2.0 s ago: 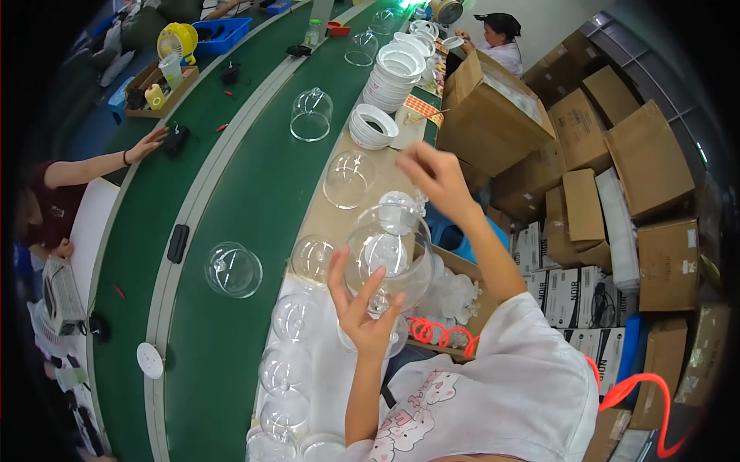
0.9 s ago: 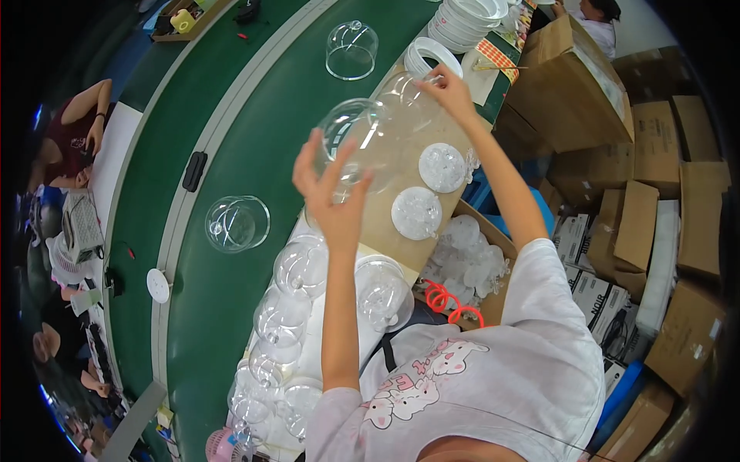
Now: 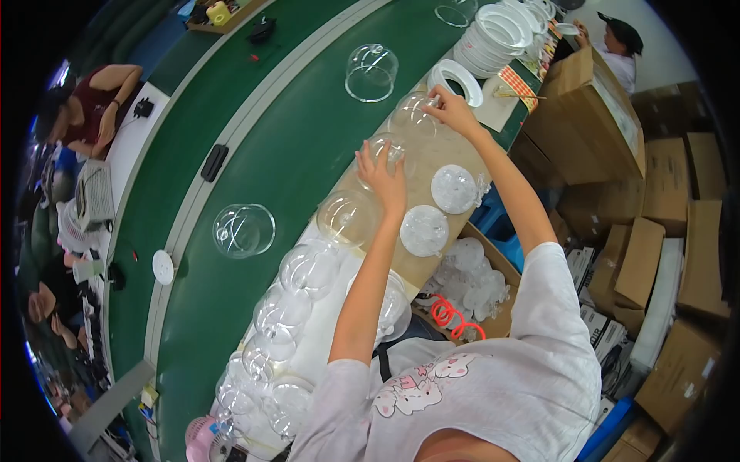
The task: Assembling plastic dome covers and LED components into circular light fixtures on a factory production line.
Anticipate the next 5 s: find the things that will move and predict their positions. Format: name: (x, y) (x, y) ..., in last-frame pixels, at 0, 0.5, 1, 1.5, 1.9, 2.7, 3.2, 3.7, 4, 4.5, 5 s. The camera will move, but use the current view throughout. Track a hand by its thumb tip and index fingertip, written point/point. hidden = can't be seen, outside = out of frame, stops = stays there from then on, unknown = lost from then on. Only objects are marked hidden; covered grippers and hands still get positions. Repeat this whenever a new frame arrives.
clear plastic dome cover: (416, 118) (410, 134) stops
clear plastic dome cover: (243, 231) (243, 231) (232, 250) (234, 246) (181, 224) (179, 216) (176, 219) (177, 217) (179, 213) (180, 210) (169, 368)
left hand: (404, 159)/(392, 142) (421, 187)/(393, 159) (305, 394)/(297, 384) (277, 410)/(270, 400) (269, 403)/(264, 393) (258, 396)/(258, 385) (261, 392)/(260, 381) (264, 390)/(262, 380) (266, 388)/(263, 379) (264, 390)/(261, 381) (319, 432)/(312, 434)
right hand: (423, 108)/(433, 99) (434, 92)/(436, 79) (237, 250)/(230, 224) (221, 237)/(220, 222) (161, 215)/(163, 201) (157, 215)/(160, 196) (160, 220)/(161, 199) (163, 215)/(160, 200) (165, 210)/(160, 195) (163, 204)/(163, 191) (162, 384)/(146, 380)

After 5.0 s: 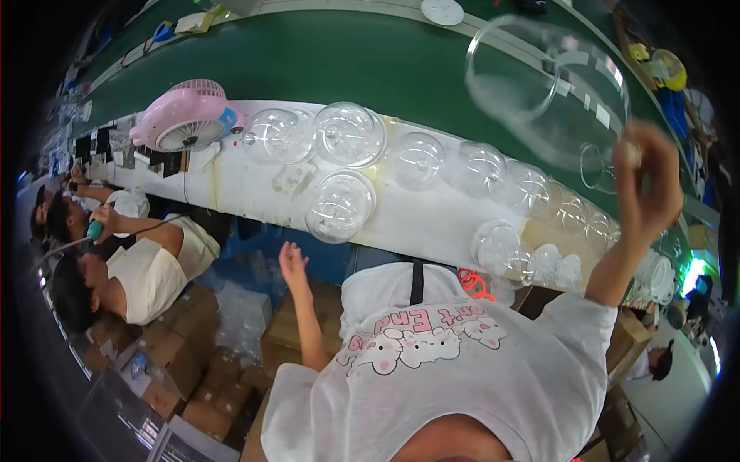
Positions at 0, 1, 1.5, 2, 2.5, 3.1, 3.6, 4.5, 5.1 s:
clear plastic dome cover: (546, 92) (417, 227) (417, 227) (417, 227) (417, 227) (417, 227) (420, 231) (397, 220) (399, 224)
clear plastic dome cover: (598, 167) (598, 167) (598, 167) (598, 167) (585, 159) (600, 151) (548, 233) (453, 227) (454, 229)
assembled dome lamp with white base: (341, 206) (341, 207) (313, 209) (255, 190) stops
left hand: (303, 251)/(287, 241) (349, 221)/(325, 186) (324, 227)/(299, 202) (283, 204)/(245, 193) (310, 222)/(302, 212) (376, 213)/(370, 188) (412, 242)/(421, 202) (392, 218)/(386, 178) (361, 221)/(348, 197)
right hand: (617, 142)/(633, 130) (390, 256)/(390, 233) (354, 233)/(354, 211) (292, 267)/(280, 259) (599, 153)/(612, 169) (616, 136)/(624, 146) (569, 272)/(578, 286) (449, 226)/(463, 228) (394, 447)/(399, 448)

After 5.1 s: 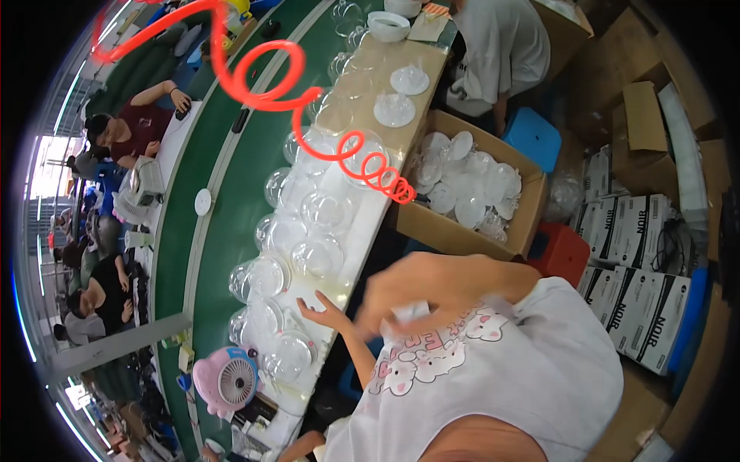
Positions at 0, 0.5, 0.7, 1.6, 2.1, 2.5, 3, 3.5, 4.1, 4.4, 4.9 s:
assembled dome lamp with white base: (357, 162) (357, 162) (362, 171) (356, 135) (348, 122) (288, 133) (251, 198) (309, 307) (315, 300) (308, 310) (301, 309)
left hand: (323, 287)/(305, 292) (370, 233)/(355, 227) (367, 206)/(346, 200) (343, 158)/(336, 153) (328, 146)/(320, 139) (280, 165)/(268, 154) (257, 237)/(240, 225) (310, 335)/(296, 323) (313, 323)/(303, 316) (311, 323)/(304, 320) (342, 321)/(337, 317)
right hand: (412, 322)/(392, 315) (436, 176)/(427, 175) (407, 159)/(399, 146) (385, 134)/(380, 116) (383, 121)/(374, 104) (325, 115)/(313, 107) (344, 72)/(335, 56) (364, 310)/(338, 274) (336, 314)/(324, 284) (329, 316)/(321, 292) (337, 324)/(325, 316)

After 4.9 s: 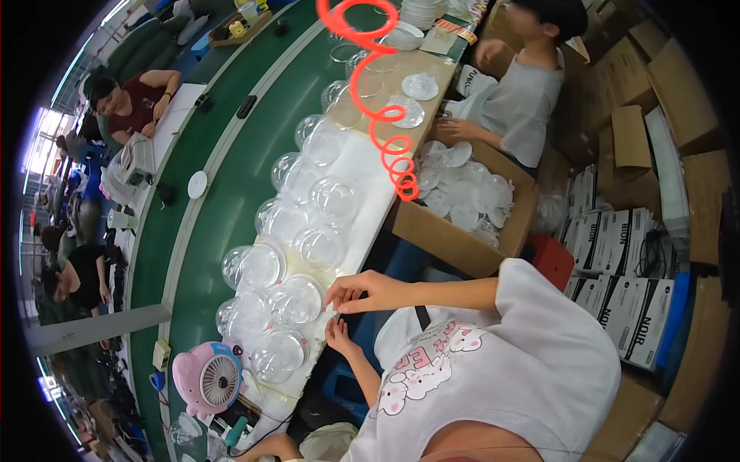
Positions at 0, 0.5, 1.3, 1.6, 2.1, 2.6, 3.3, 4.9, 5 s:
left hand: (334, 322)/(328, 317) (370, 271)/(367, 263) unknown
right hand: (351, 313)/(336, 305) (691, 359)/(703, 365) unknown

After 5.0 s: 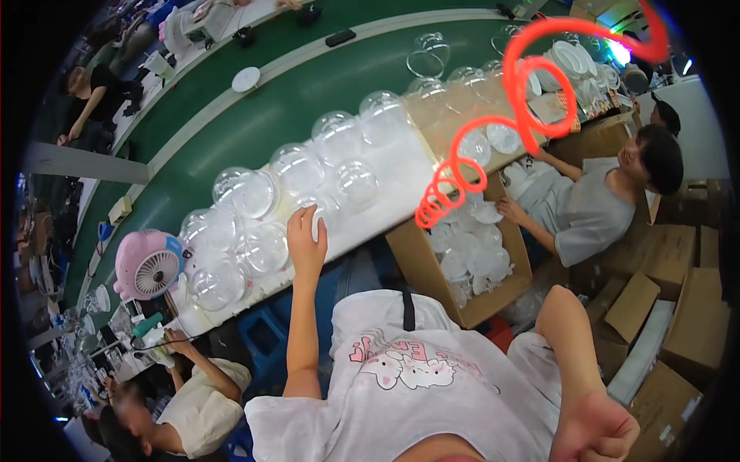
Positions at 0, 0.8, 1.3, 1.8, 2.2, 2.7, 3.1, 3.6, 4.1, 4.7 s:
white plastic ring base: (525, 78) (525, 78) (525, 78) (526, 77) outside (312, 188) (307, 258) (344, 262) (381, 228) (365, 225)
clear crystal ornament on round disc: (473, 147) (473, 147) (473, 147) (473, 147) (473, 147) (473, 147) (473, 147) (464, 153) (429, 217) (397, 215)
left hand: (320, 221)/(316, 206) (315, 199)/(314, 184) (287, 220)/(284, 210) (334, 184)/(333, 175) (349, 148)/(331, 130) (262, 207)/(270, 186) (266, 279)/(276, 269) (321, 274)/(308, 254) (360, 241)/(358, 204) (346, 255)/(353, 205)
right hand: outside (369, 133)/(370, 134) (542, 97)/(547, 104) (534, 88)/(538, 89) (558, 25)/(549, 23) (373, 168)/(360, 182) (487, 150)/(476, 138) (484, 148)/(492, 147) (474, 184)/(473, 172) (426, 158)/(429, 153)

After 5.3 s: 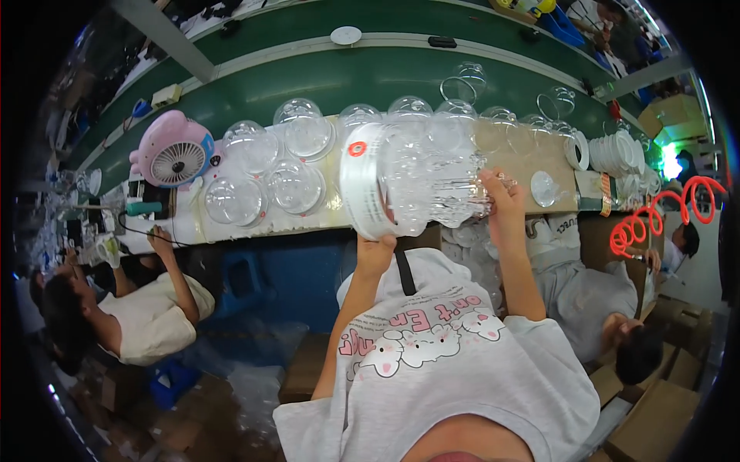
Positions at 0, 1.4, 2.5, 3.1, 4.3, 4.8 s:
white plastic ring base: (370, 181) (346, 175) (394, 188) (395, 206) (370, 170) (374, 170)
clear crystal ornament on round disc: (425, 181) (370, 174) (393, 195) (392, 208) (409, 174) (408, 173)
left hand: (393, 242)/(382, 201) (316, 222)/(333, 176) (353, 217)/(352, 191) (322, 193)/(376, 182) (339, 205)/(359, 170) (333, 200)/(349, 167)
right hand: (486, 170)/(487, 186) (415, 202)/(439, 194) (440, 179)/(438, 163) (434, 181)/(417, 165) (481, 172)/(482, 154) (474, 172)/(477, 154)

